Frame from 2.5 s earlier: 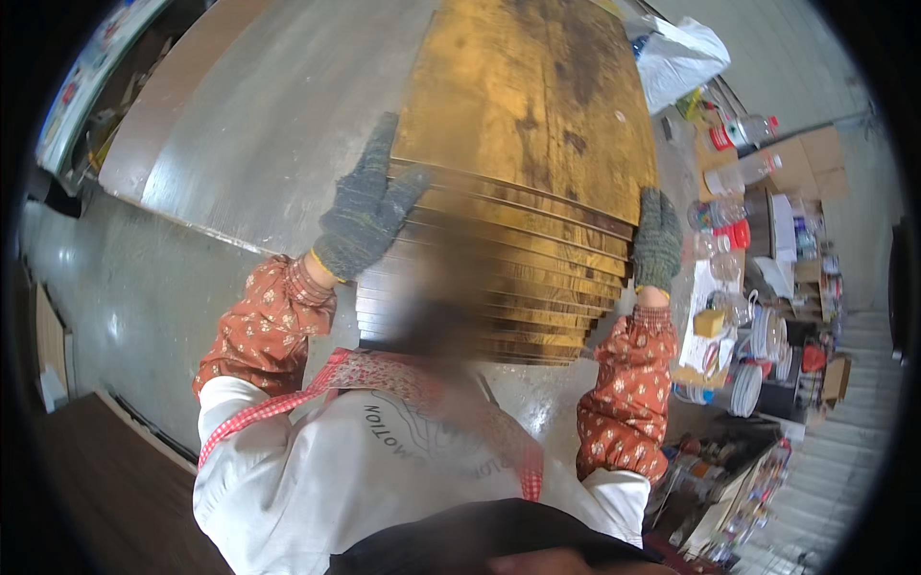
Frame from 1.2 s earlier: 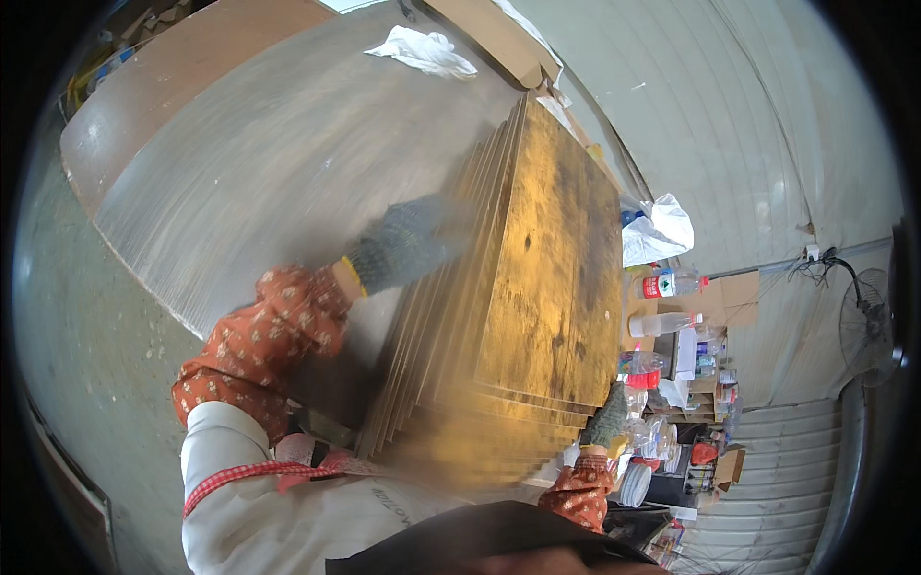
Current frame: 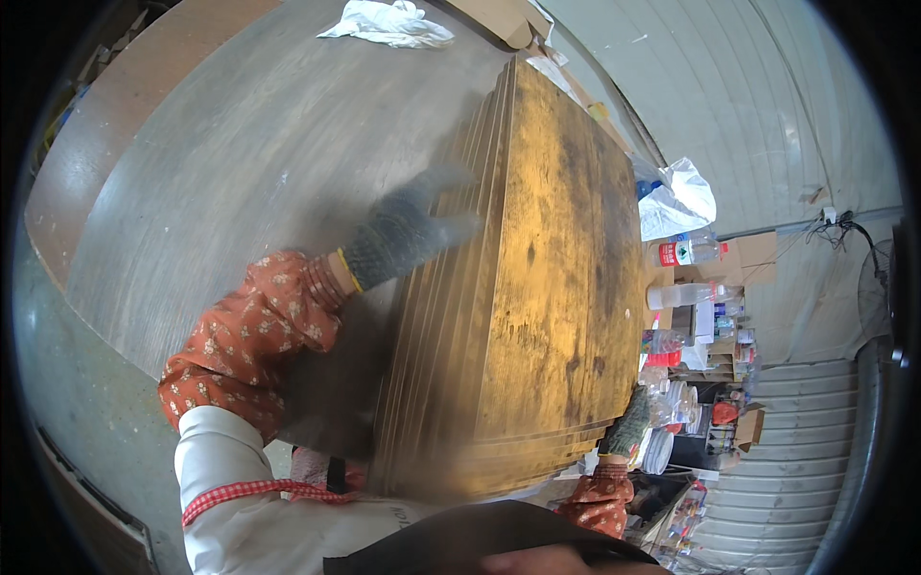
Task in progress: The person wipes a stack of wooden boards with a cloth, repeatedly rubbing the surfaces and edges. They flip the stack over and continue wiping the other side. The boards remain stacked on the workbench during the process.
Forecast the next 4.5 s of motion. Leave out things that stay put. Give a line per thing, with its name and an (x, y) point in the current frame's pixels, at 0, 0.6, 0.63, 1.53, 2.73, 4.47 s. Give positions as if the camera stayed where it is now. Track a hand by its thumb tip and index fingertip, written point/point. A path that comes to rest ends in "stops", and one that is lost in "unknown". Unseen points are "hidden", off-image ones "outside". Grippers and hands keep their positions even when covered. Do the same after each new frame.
stack of wooden boards: (547, 280) (549, 276) (545, 276) (506, 296) (507, 281) (579, 274)
left hand: (466, 219)/(463, 180) (475, 243)/(462, 187) (472, 241)/(460, 188) (437, 195)/(433, 176) (437, 177)/(435, 166) (494, 290)/(464, 215)
right hand: (624, 405)/(634, 385) (624, 400)/(630, 385) (623, 400)/(629, 385) (606, 397)/(617, 376) (605, 372)/(617, 351) (655, 386)/(640, 374)

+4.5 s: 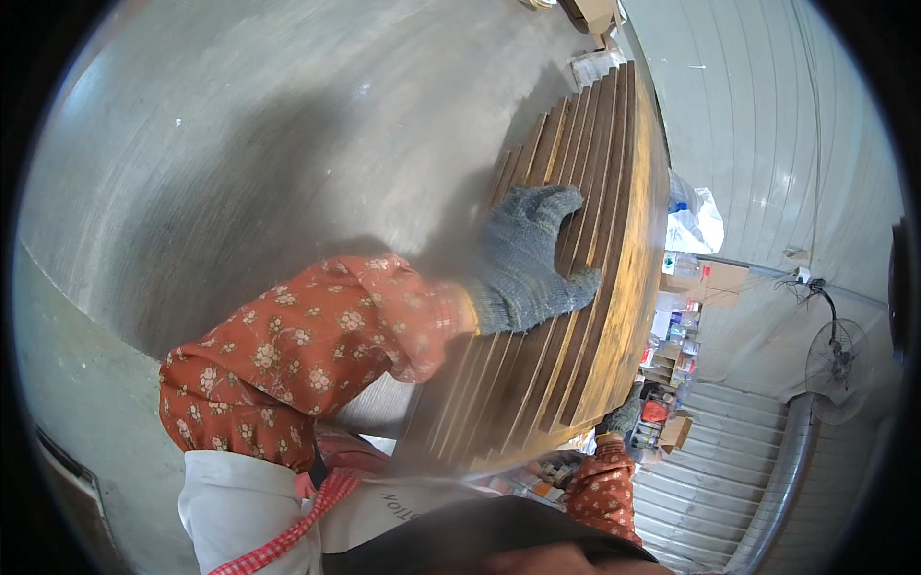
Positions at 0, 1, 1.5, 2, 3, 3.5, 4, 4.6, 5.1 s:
stack of wooden boards: (604, 273) (581, 271) (567, 279) (575, 297) stops
yellow sanding sponge: (622, 419) (622, 419) (622, 419) (622, 419) (609, 401) (597, 393) (634, 402) (626, 388) (633, 392)
left hand: (586, 276)/(562, 198) (551, 253)/(562, 190) (529, 234)/(551, 191) (509, 251)/(510, 178) (339, 181)/(390, 146) (318, 198)/(328, 147) (316, 206)/(341, 158) (312, 210)/(344, 165) (337, 222)/(353, 172)
right hand: (638, 384)/(624, 372) (604, 387)/(622, 373) (594, 346)/(612, 331) (592, 317)/(600, 303) (597, 392)/(601, 396) (586, 386)/(597, 393) (586, 381)/(612, 369) (601, 379)/(599, 348) (603, 370)/(614, 347)

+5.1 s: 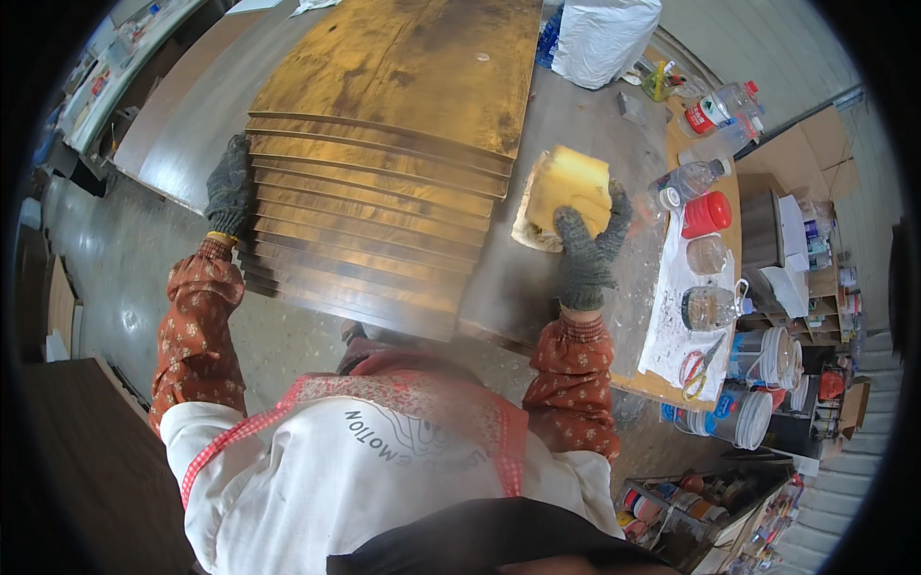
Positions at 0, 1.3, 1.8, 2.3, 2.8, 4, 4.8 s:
yellow sanding sponge: (571, 191) (549, 212) (527, 213) (537, 223) (548, 187) (531, 249) (549, 258)
left hand: (238, 168)/(237, 139) (228, 173)/(226, 142) (221, 171)/(221, 141) (220, 171)/(218, 141) (220, 170)/(217, 141) (224, 172)/(221, 140) (216, 164)/(214, 135)
right hand: (570, 211)/(596, 179) (527, 235)/(573, 201) (510, 239)/(547, 213) (508, 238)/(550, 215) (517, 210)/(560, 179) (512, 263)/(543, 225) (513, 274)/(540, 232)

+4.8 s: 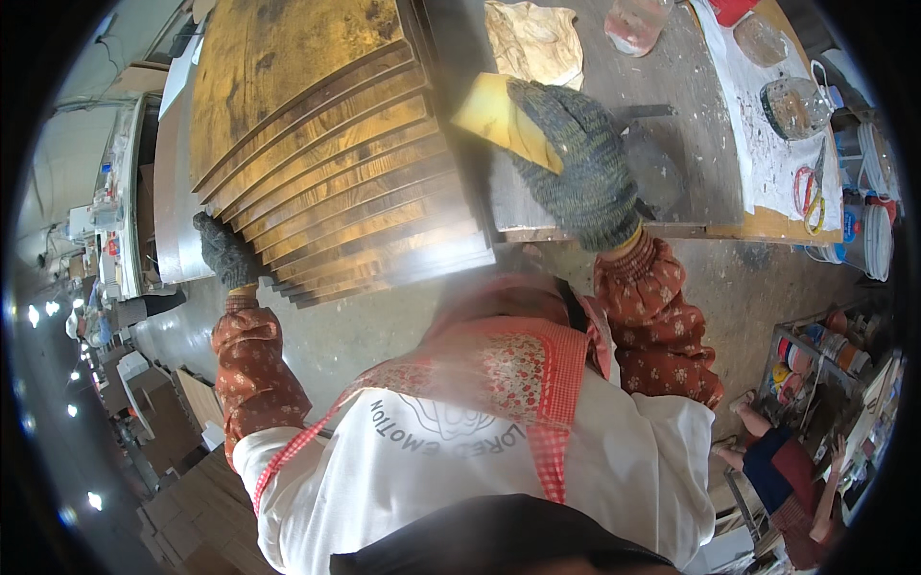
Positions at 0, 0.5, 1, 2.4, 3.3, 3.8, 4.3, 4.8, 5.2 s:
yellow sanding sponge: (501, 119) (465, 199) (505, 180) (540, 273) (319, 256) (483, 211) (226, 174) (353, 81) (511, 36)
left hand: (222, 228)/(202, 212) (218, 227)/(198, 213) (218, 225)/(202, 215) (251, 222)/(238, 199) (288, 235)/(271, 209) (208, 198)/(206, 173) (249, 60)/(249, 33) (262, 62)/(263, 35) (258, 63)/(259, 38)
right hand: (504, 155)/(489, 92) (502, 215)/(484, 159) (513, 206)/(487, 165) (519, 287)/(553, 258) (324, 270)/(311, 233) (452, 209)/(525, 173) (224, 184)/(223, 144) (340, 94)/(367, 45) (478, 32)/outside

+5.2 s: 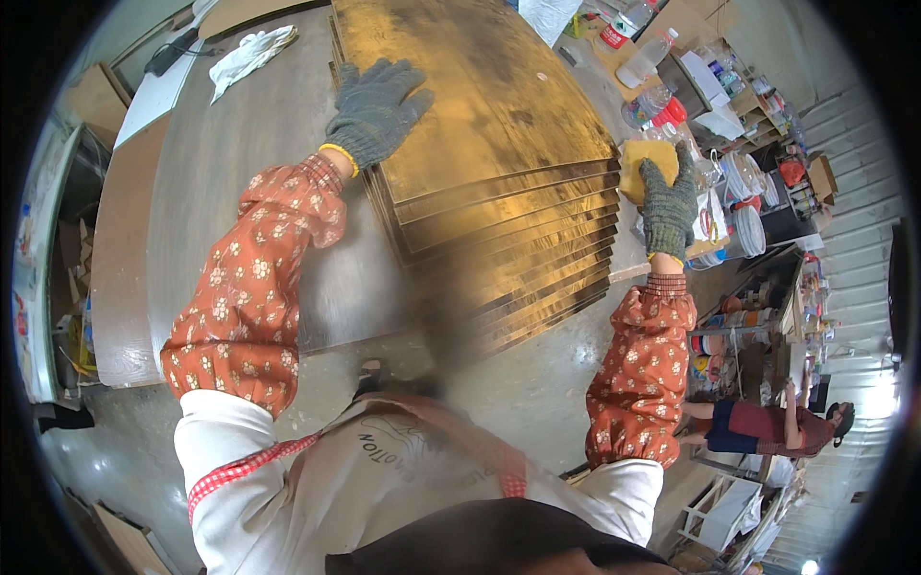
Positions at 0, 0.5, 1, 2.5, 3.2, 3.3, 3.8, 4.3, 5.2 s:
yellow sanding sponge: (648, 168) (611, 162) (519, 184) (585, 248) (555, 216) (460, 241) (643, 182) (622, 178) (639, 175)
right hand: (640, 164)/(674, 146) (597, 189)/(629, 141) (487, 194)/(525, 163) (618, 253)/(601, 233) (516, 234)/(578, 182) (461, 253)/(496, 183) (630, 195)/(652, 157) (608, 200)/(642, 152) (627, 180)/(635, 153)

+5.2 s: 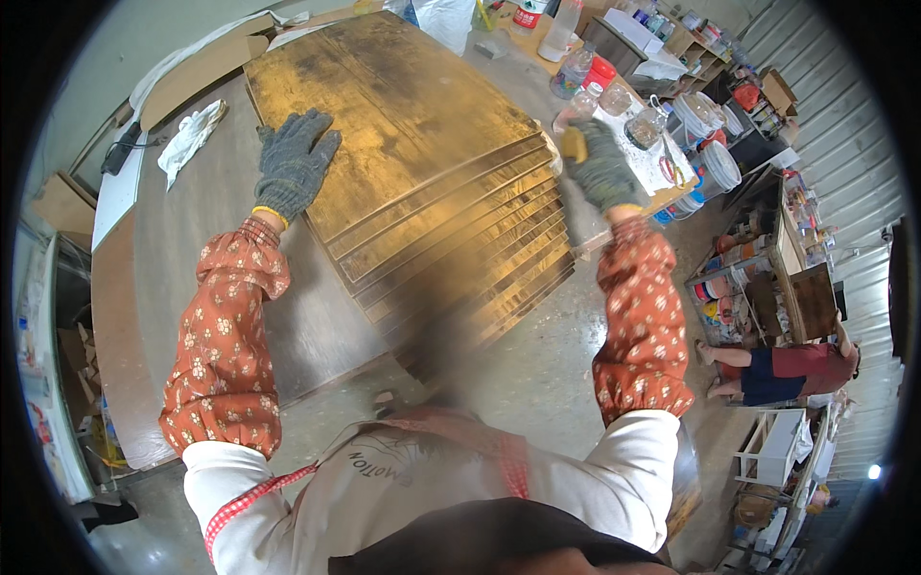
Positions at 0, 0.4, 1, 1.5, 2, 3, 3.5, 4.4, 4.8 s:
yellow sanding sponge: (573, 145) (569, 141) (311, 327) (329, 297) (549, 164) (532, 146) (571, 126) (414, 93) (416, 97)
stained cream cloth: (553, 155) (553, 155) (553, 155) (553, 155) (553, 155) (553, 155) (553, 155) (367, 159) (402, 154)
left hand: (330, 141)/(322, 120) (334, 143)/(327, 122) (342, 138)/(333, 116) (338, 136)/(331, 114) (314, 139)/(308, 118) (282, 149)/(266, 136) (405, 112)/(367, 84) (415, 153)/(382, 159) (418, 178)/(408, 159)
right hand: (562, 154)/(562, 124) (541, 147)/(571, 124) (315, 318)/(294, 275) (324, 327)/(299, 284) (539, 178)/(546, 143) (546, 134)/(535, 131) (582, 119)/(562, 119) (428, 74)/(402, 85) (432, 118)/(417, 84)

